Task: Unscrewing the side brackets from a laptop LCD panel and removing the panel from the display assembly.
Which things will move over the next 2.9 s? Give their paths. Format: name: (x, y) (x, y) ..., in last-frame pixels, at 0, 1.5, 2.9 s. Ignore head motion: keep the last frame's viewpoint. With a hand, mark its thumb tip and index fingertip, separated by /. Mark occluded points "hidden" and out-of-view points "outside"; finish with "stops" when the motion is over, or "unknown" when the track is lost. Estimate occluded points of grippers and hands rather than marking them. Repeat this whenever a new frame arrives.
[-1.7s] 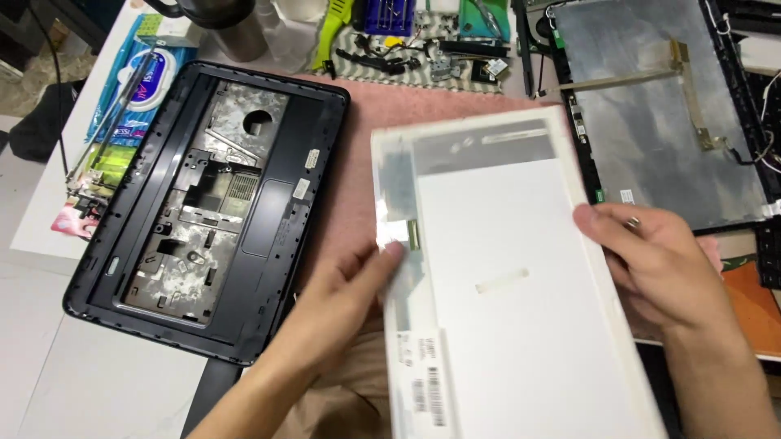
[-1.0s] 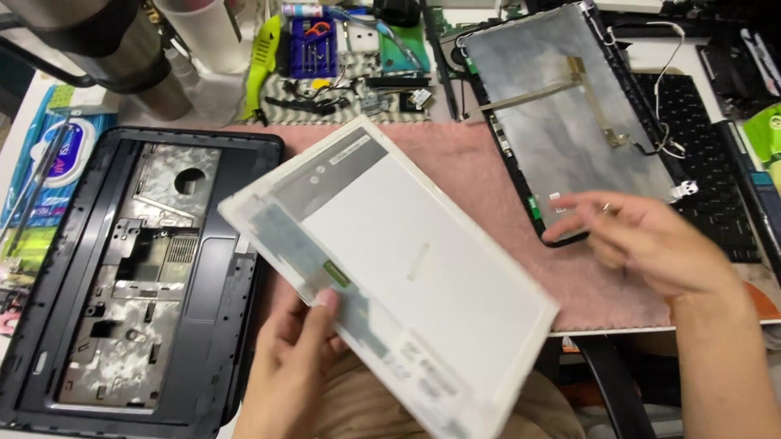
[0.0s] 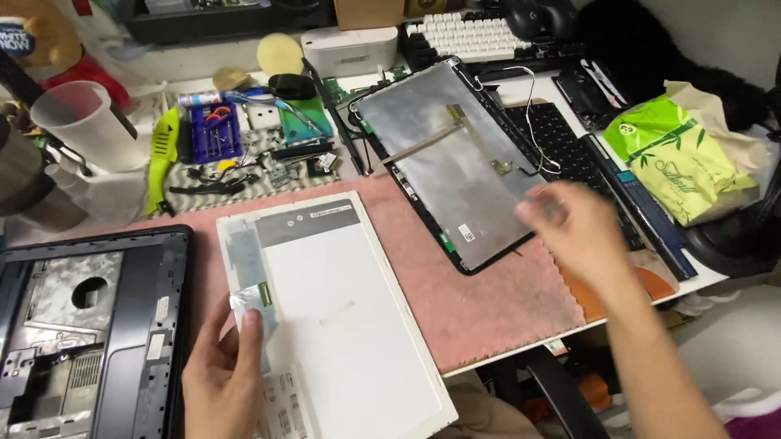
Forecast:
white-backed LCD panel: (332, 327) (321, 342) (321, 342)
foil-lined laptop display back cover: (449, 165) (446, 149) (192, 332)
gold flat display cable: (460, 122) (431, 65) (154, 279)
silver precision screwdriver: hidden (572, 139) (303, 258)
left hand: (252, 317)/(236, 295) (304, 341)/(313, 286) (127, 406)/outside
right hand: (520, 211)/(527, 198) (535, 138)/(535, 161) (271, 292)/(272, 234)

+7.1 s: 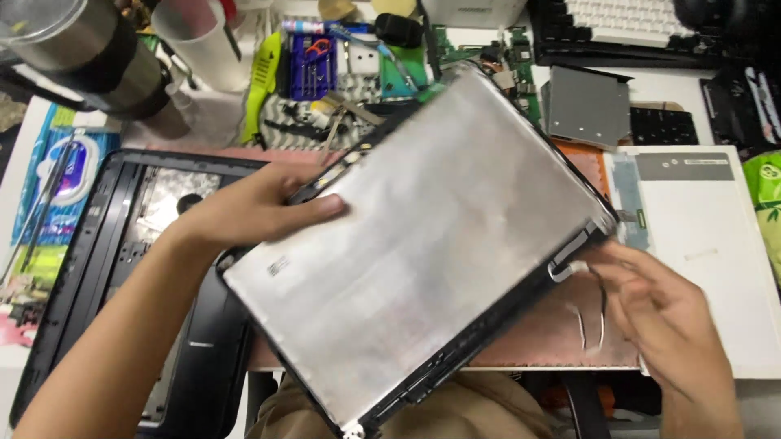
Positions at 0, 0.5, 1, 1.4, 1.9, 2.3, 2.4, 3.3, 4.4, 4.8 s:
foil-lined laptop display back cover: (417, 244) (434, 246) (408, 246) (406, 251) (425, 247) stops
silver precision screwdriver: hidden hidden hidden (562, 232) (523, 256) (604, 276) (580, 279) (570, 301) (588, 256) (573, 224)
left hand: (340, 207)/(361, 203) (344, 177)/(367, 165) (355, 173)/(373, 162) (390, 187)/(400, 177) (389, 209)/(393, 191) (412, 312)/(410, 298) (445, 322)/(439, 316) (495, 313)/(481, 311) (499, 317)/(490, 305) (491, 320)/(491, 309)
right hand: (630, 282)/(606, 243) (612, 268)/(643, 263) (743, 431)/(722, 390) (556, 235)/(549, 269) (518, 270)/(502, 272) (615, 244)/(581, 259) (629, 247)/(578, 265) (589, 286)/(574, 302) (578, 251)/(573, 246) (571, 230)/(570, 216)

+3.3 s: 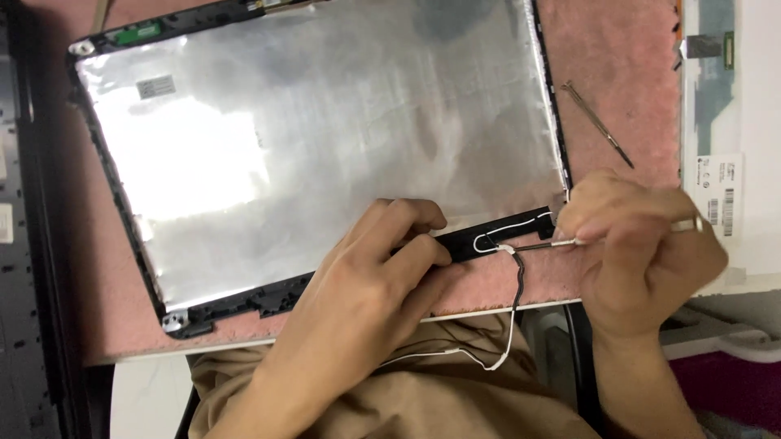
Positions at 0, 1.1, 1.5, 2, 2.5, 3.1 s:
silver precision screwdriver: (598, 238) (644, 145) (613, 78) (588, 79) (571, 83) (571, 83)
silver precision screwdriver: (598, 122) (598, 122) (598, 122) (598, 122) (527, 273) (471, 287)
left hand: (459, 266)/(435, 263) (466, 280)/(450, 256) (452, 281)/(452, 259) (426, 275)/(423, 260) (420, 264)/(419, 246) (419, 265)/(421, 245)
right hand: (636, 204)/(599, 228) (617, 134)/(610, 125) (605, 90)/(608, 60) (590, 117)/(603, 106) (508, 251)/(501, 249) (458, 289)/(462, 284)

